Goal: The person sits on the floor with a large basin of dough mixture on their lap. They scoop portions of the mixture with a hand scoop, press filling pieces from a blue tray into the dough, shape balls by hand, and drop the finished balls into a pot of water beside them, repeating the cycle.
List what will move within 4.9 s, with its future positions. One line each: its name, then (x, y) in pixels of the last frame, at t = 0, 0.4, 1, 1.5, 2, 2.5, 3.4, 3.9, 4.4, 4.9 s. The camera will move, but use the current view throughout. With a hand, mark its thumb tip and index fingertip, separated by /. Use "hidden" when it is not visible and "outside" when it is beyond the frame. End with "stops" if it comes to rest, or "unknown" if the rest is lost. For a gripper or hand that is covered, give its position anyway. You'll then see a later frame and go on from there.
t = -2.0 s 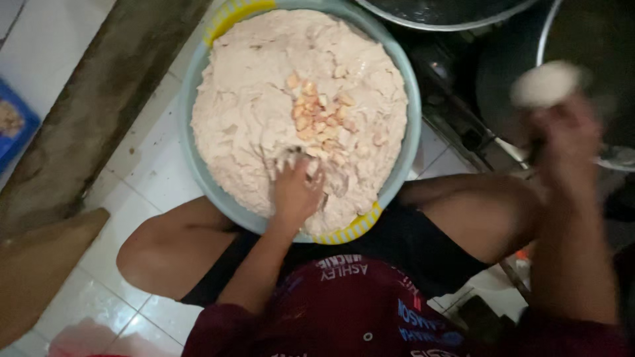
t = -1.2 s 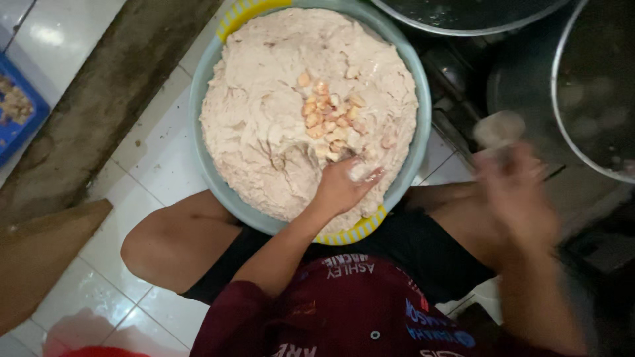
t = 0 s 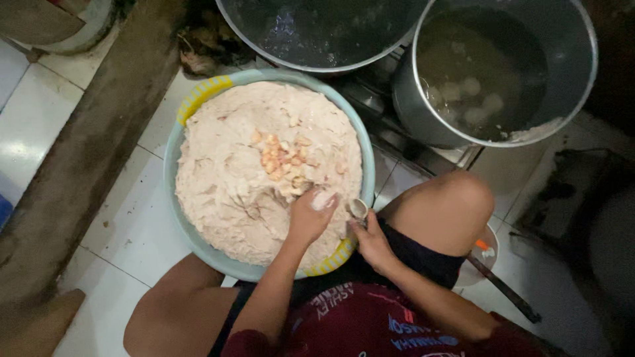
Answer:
small metal scoop: (358, 209) (366, 218) (377, 221) (415, 208) (394, 199) (436, 156) (433, 148) (388, 226) (466, 114) (481, 93)
dough ball: (321, 200) (333, 209) (345, 207) (361, 206) (379, 204) (431, 141) hidden hidden hidden hidden
dough ball: hidden hidden hidden hidden hidden hidden hidden (368, 224) (455, 104) hidden
left hand: (336, 198)/(331, 192) (348, 209)/(340, 205) (361, 206)/(351, 200) (368, 188)/(367, 192) (388, 205)/(372, 200) (359, 225)/(331, 219) (364, 217)/(355, 216) (378, 227)/(365, 215) (364, 232)/(353, 230) (362, 207)/(359, 205)
right hand: (352, 219)/(354, 206) (360, 228)/(362, 217) (371, 232)/(372, 217) (410, 217)/(414, 208) (404, 213)/(395, 190) (443, 158)/(434, 152) (449, 169)/(446, 156) (394, 234)/(381, 216) (469, 131)/(464, 114) (491, 119)/(496, 105)

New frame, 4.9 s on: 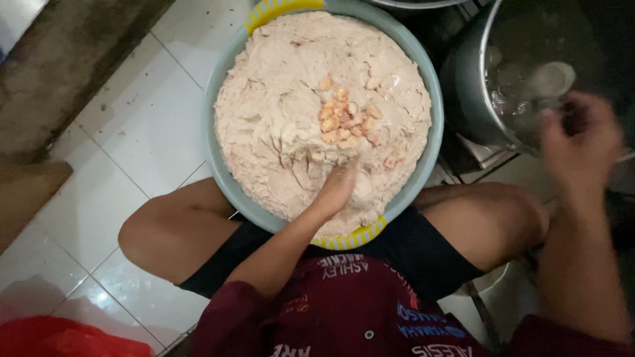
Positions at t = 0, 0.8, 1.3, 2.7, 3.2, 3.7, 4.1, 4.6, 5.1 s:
small metal scoop: (551, 82) (395, 196) (533, 81) (516, 85) (545, 77) (379, 183) (431, 153) (413, 156) (395, 159)
dough ball: hidden hidden hidden hidden hidden (363, 172) (422, 139) hidden hidden
left hand: (367, 169)/(364, 165) (371, 207)/(355, 189) (375, 176)/(359, 169) (348, 181)/(333, 176) (356, 162)/(357, 158) (370, 182)/(362, 163) (321, 138)/(303, 128) (353, 165)/(337, 159) (358, 151)/(355, 152)
right hand: (546, 117)/(560, 102) (408, 194)/(398, 178) (535, 95)/(546, 71) (512, 103)/(508, 77) (530, 112)/(542, 96) (383, 193)/(375, 168) (438, 164)/(426, 144) (529, 95)/(540, 75) (499, 121)/(513, 108)

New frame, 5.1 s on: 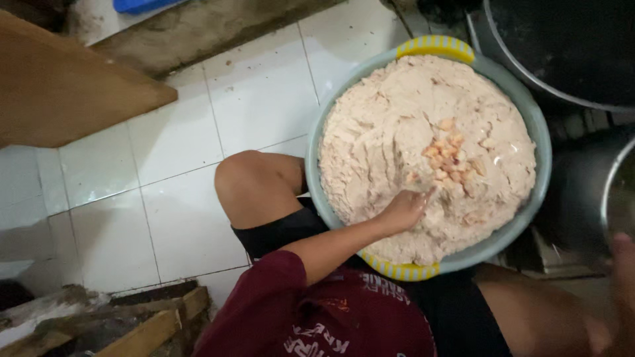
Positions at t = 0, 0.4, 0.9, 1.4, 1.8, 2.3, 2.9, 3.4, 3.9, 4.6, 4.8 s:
small metal scoop: (478, 228) (463, 223) (460, 241) outside outside (459, 243) outside outside (460, 229) outside outside
dough ball: hidden (440, 218) (455, 222) outside hidden hidden hidden hidden hidden hidden hidden
dough ball: hidden hidden hidden hidden hidden (441, 228) outside hidden hidden hidden hidden
dough ball: hidden hidden hidden hidden hidden hidden hidden hidden (441, 223) outside outside
left hand: (441, 204)/(433, 203) (452, 235)/(446, 206) (429, 239)/(426, 213) (418, 211)/(409, 199) (429, 207)/(421, 209) (450, 237)/(447, 219) (431, 225)/(421, 216) (433, 227)/(427, 219) (452, 236)/(449, 210) (412, 189)/(393, 182) (427, 233)/(406, 224)
right hand: (596, 244)/(618, 238) (474, 252)/(479, 227) (467, 249)/(457, 227) outside outside (462, 258)/(471, 228) outside outside (466, 255)/(471, 230) outside outside

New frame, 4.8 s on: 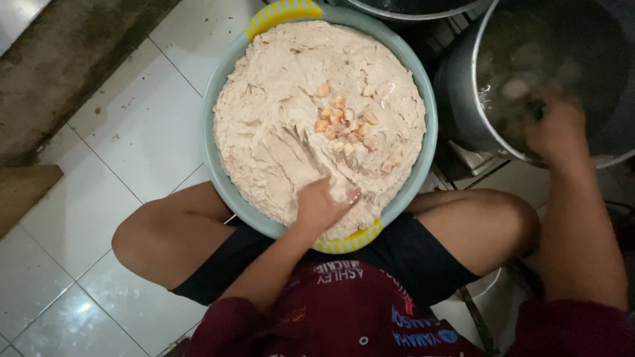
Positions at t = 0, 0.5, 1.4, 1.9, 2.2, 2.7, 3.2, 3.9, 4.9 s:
small metal scoop: (529, 101) (552, 99) (383, 198) (523, 104) (540, 83) (387, 174) (393, 193) (538, 86) (420, 174)
dough ball: hidden hidden (367, 186) (516, 88) hidden hidden hidden hidden hidden
dough ball: hidden hidden hidden hidden hidden (356, 179) (384, 177) hidden hidden
left hand: (356, 192)/(337, 191) (371, 176)/(354, 174) (376, 200)/(365, 182) (354, 180)/(344, 174) (355, 173)/(343, 164) (372, 186)/(357, 162) (362, 205)/(352, 182) (353, 154)/(355, 156) (330, 163)/(309, 157)
right hand: (523, 112)/(539, 86) (547, 133)/(568, 119) (385, 207)/(381, 176) (522, 127)/(519, 105) (550, 112)/(559, 94) (399, 197)/(403, 167) (404, 196)/(395, 174) (536, 119)/(550, 108) (429, 181)/(419, 159)

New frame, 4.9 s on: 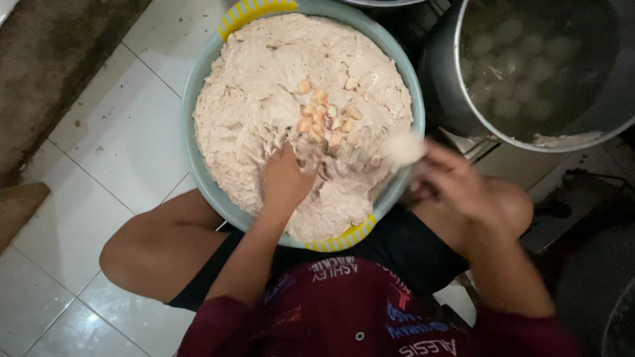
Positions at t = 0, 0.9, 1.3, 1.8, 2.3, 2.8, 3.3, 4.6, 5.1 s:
small metal scoop: (409, 163) (495, 97) (438, 132) (377, 191) (507, 81) (519, 76) (380, 169) (482, 106) (413, 150)
dough ball: hidden hidden hidden (361, 180) (503, 62) hidden hidden hidden hidden
left hand: (317, 158)/(296, 153) (357, 163)/(341, 156) (338, 156)/(342, 147) (369, 189)/(363, 171) (365, 183)/(355, 172) (360, 181)/(353, 170) (370, 179)/(359, 158) (360, 169)/(356, 165) (350, 148)/(359, 149)
right hand: (418, 169)/(407, 148) (500, 129)/(513, 111) (443, 157)/(445, 141) (381, 200)/(376, 168) (510, 98)/(510, 68) (511, 111)/(536, 90) (392, 196)/(388, 161) (486, 135)/(497, 119) (424, 175)/(423, 158)

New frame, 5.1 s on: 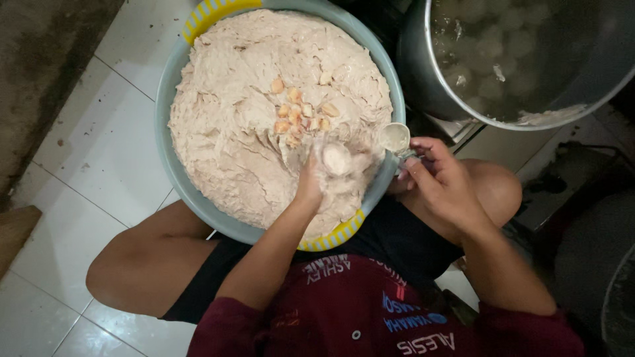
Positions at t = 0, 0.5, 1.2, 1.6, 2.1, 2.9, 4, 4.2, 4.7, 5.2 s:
small metal scoop: (396, 139) (370, 176) (495, 52) (617, 32) hidden hidden (583, 98) (392, 139) (361, 181) (477, 42)
dough ball: (336, 159) (353, 167) (484, 43) hidden hidden hidden hidden hidden hidden hidden
dough ball: hidden hidden hidden hidden hidden hidden hidden (337, 160) (349, 168) (461, 49)
left hand: (331, 143)/(342, 142) (363, 174)/(353, 154) (369, 188)/(348, 188) (389, 173)/(373, 163) (324, 175)/(320, 165) (245, 132)/(233, 126) (337, 151)/(339, 139) (357, 162)/(338, 144) (359, 184)/(347, 164) (320, 157)/(304, 150)
right hand: (408, 163)/(406, 146) (376, 187)/(367, 157) (493, 71)/(499, 40) (581, 73)/(598, 54) (487, 190)/(490, 193) (438, 196)/(440, 192) (568, 142)/(572, 115) (415, 171)/(410, 141) (371, 183)/(358, 160) (492, 59)/(498, 39)

